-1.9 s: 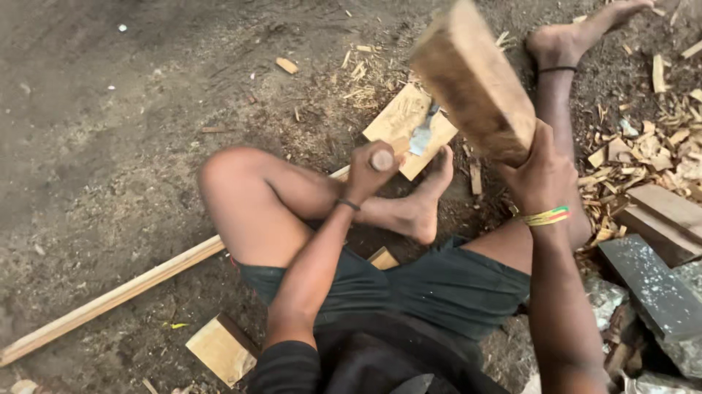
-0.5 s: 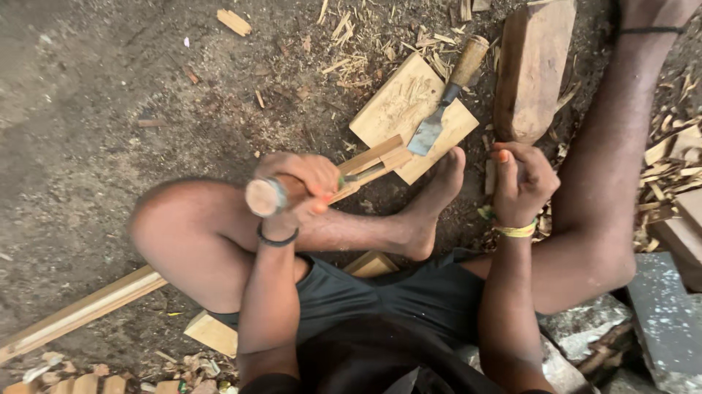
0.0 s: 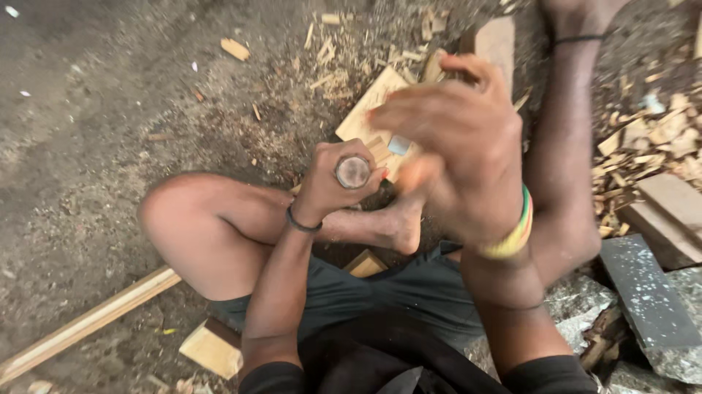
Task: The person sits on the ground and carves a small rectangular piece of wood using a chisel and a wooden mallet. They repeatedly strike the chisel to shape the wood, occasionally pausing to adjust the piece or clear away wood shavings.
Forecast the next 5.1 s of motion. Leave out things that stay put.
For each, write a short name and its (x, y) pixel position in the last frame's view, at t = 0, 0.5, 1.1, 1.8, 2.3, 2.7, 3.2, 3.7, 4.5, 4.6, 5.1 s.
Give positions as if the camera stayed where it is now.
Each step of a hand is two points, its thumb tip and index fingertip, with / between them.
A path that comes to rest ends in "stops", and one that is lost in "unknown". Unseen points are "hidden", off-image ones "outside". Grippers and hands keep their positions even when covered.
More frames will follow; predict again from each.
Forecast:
narrow chisel with green collar: (358, 173) hidden hidden (421, 200) (457, 71) (336, 8) (337, 50) stops
wide chisel with wooden handle: (432, 72) (432, 72) (432, 72) (432, 72) (442, 78) (450, 83) (468, 90) (424, 188) (367, 125) (376, 133) (362, 144)
left hand: (381, 176)/(369, 172) (370, 179)/(365, 154) (369, 194)/(364, 180) (446, 195)/(433, 186) (487, 77)/(480, 61) (362, 11)/(346, 3) (421, 114)/(414, 30) (468, 212)/(461, 208) (384, 132)/(376, 126) (392, 141)/(379, 137) (387, 146)/(376, 146)
right hand: (393, 186)/(386, 128) (287, 214)/(316, 168) (285, 255)/(301, 226) (459, 253)/(443, 254) (554, 134)/(556, 129) (444, 77)/(460, 84) (435, 96)/(450, 93) (415, 178)/(413, 159) (394, 149)/(395, 138) (395, 144)/(393, 137) (404, 140)/(397, 134)

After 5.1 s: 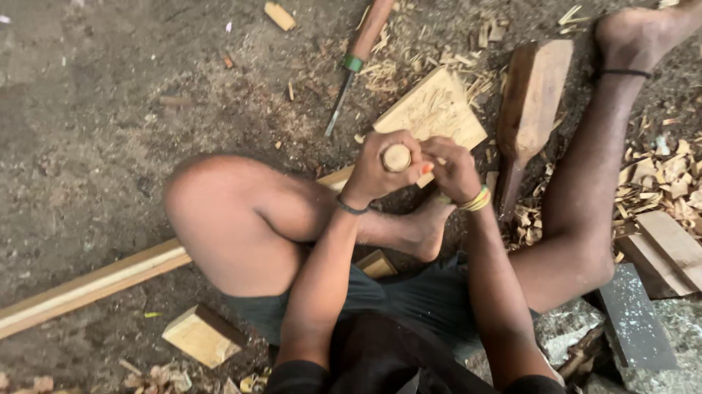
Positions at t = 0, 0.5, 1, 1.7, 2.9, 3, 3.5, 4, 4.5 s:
wide chisel with wooden handle: (397, 159) (423, 178) hidden hidden hidden hidden (409, 140) (376, 120) (386, 112)
left hand: (426, 164)/(413, 162) (443, 180)/(435, 168) (432, 162)/(430, 135) (429, 134)/(429, 117) (420, 138)/(423, 116) (420, 134)/(421, 114) (433, 133)/(418, 134) (401, 120)/(394, 117) (415, 114)/(403, 116)
right hand: (426, 156)/(420, 149) (452, 127)/(453, 98) (389, 171)/(400, 154) (385, 138)/(406, 139) (402, 144)/(412, 138) (400, 151)/(408, 144) (442, 188)/(447, 177) (435, 169)/(438, 168) (432, 164)/(435, 161)

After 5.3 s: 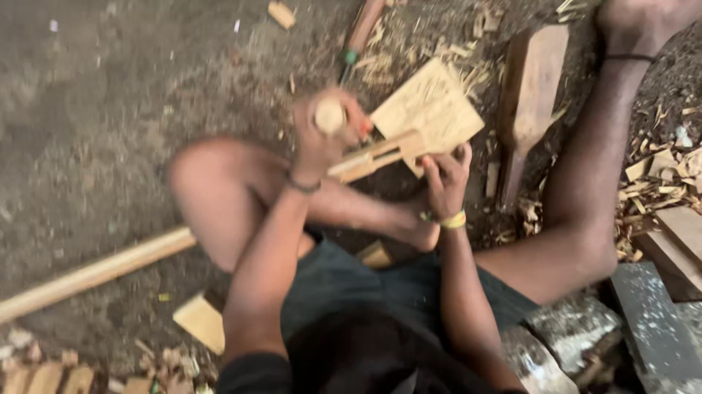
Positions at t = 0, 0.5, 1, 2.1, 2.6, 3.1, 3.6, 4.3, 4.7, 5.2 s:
wide chisel with wooden handle: (329, 117) (376, 147) (413, 154) hidden hidden hidden hidden hidden (403, 144) (370, 143)
left hand: (368, 111)/(356, 112) (414, 168)/(394, 149) (439, 165)/(424, 149) (409, 174)/(416, 150) (416, 171)/(422, 142) (416, 175)/(417, 145) (417, 170)/(420, 140) (417, 162)/(414, 145) (430, 166)/(421, 158) (394, 164)/(380, 116)
right hand: (424, 156)/(423, 158) (426, 150)/(421, 152) (430, 153)/(431, 152) (340, 159)/(385, 159) (345, 158)/(391, 159) (352, 146)/(385, 142) (365, 152)/(387, 146) (386, 144)/(386, 135) (478, 150)/(466, 141) (439, 146)/(436, 141)

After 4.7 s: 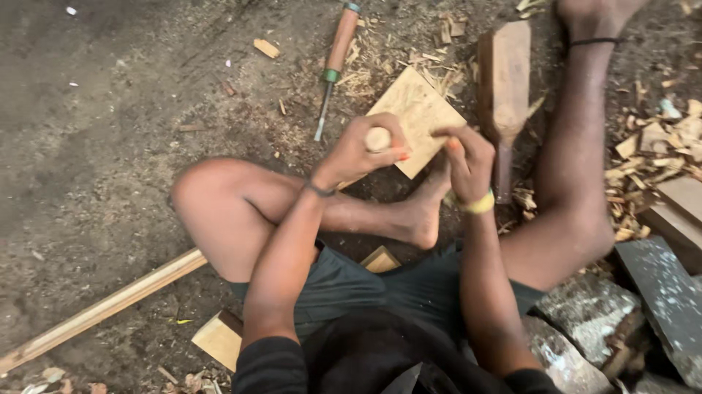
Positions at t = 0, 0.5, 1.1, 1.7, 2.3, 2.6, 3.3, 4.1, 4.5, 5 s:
wide chisel with wooden handle: (377, 140) (343, 142) (367, 158) (377, 132) (383, 140) (402, 156) (382, 151) (401, 101) (510, 110) (492, 127)
long grooved wooden rail with slot: (193, 259) (193, 259) (193, 259) (193, 259) (193, 259) (193, 259) (193, 259) (193, 259) (193, 259) (180, 233)
left hand: (404, 156)/(395, 150) (363, 153)/(351, 116) (354, 152)/(379, 149) (404, 150)/(394, 142) (409, 163)/(395, 150) (415, 174)/(413, 159) (401, 166)/(404, 147) (418, 124)/(402, 94) (199, 138)/(174, 128) (229, 197)/(223, 194)
right hand: (445, 138)/(436, 132) (414, 141)/(413, 137) (369, 169)/(371, 149) (394, 155)/(398, 138) (442, 133)/(444, 126) (462, 125)/(460, 96) (374, 105)/(364, 100) (391, 126)/(397, 112) (496, 131)/(488, 139) (488, 144)/(497, 145)

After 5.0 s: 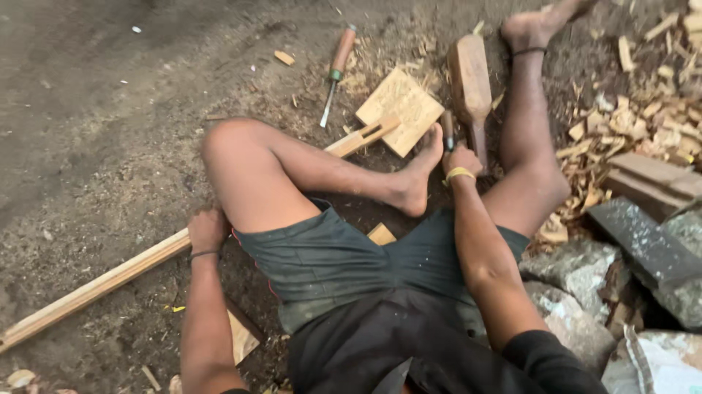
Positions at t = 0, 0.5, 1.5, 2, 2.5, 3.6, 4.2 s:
wide chisel with wooden handle: (449, 140) (480, 147) (470, 163) (465, 171) stops
long grooved wooden rail with slot: (181, 241) (201, 262) (196, 263) (226, 221) (359, 112) (658, 79) outside
left hand: (227, 214)/(221, 212) (255, 228)/(253, 221) (283, 211)/(275, 207) (223, 223)/(213, 216) (178, 104)/(171, 95) (549, 105)/(546, 45) (535, 205)/(542, 168)
right hand: (448, 151)/(456, 154) (456, 156)/(467, 156) (413, 169)/(420, 155) (360, 131)/(347, 117) (422, 164)/(446, 119) (549, 211)/(528, 149) (698, 143)/(650, 129)

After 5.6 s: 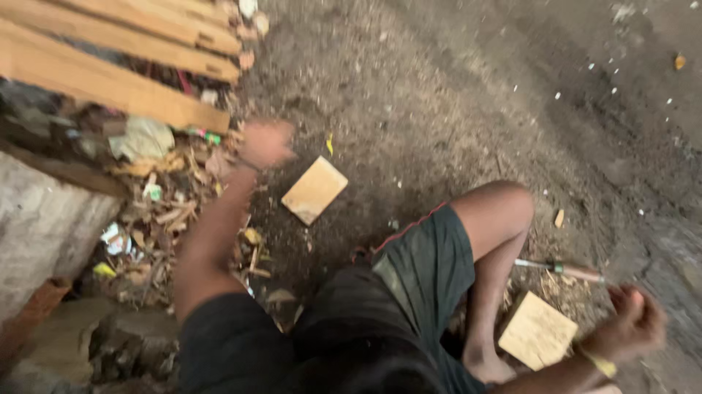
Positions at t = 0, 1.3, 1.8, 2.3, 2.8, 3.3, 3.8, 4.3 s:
long smooth wooden rail with slots: (99, 88) (295, 104) (352, 165) (446, 158) (630, 149) (419, 129) (394, 122) (403, 139)
left hand: (294, 156)/(286, 134) (430, 167)/(445, 107) (356, 209)/(376, 119) (443, 186)/(496, 123) (572, 124)/(640, 77) (417, 143)/(426, 125) (419, 149)/(420, 146) (399, 151)/(400, 137)
right hand: (633, 303)/(628, 293) (495, 175)/(531, 94) (560, 212)/(592, 185) (674, 293)/(698, 282) outside (566, 267)/(578, 251) (532, 275)/(548, 267) (527, 269)/(543, 261)

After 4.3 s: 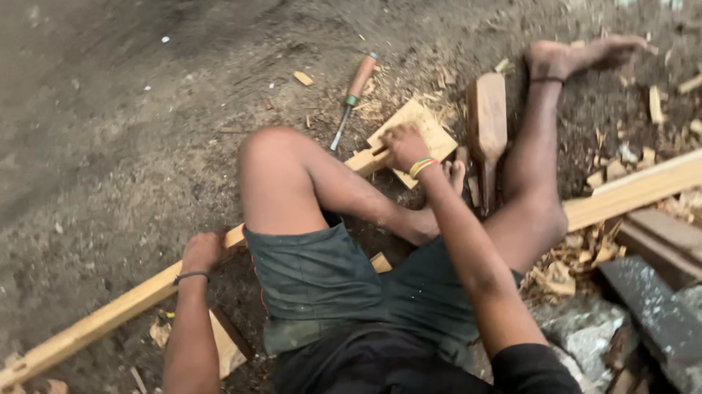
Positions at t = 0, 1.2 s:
long smooth wooden rail with slots: (225, 241) (214, 253)
left hand: (236, 248)/(224, 240) (235, 236)/(231, 226)
right hand: (389, 159)/(385, 143) (464, 173)/(486, 168)

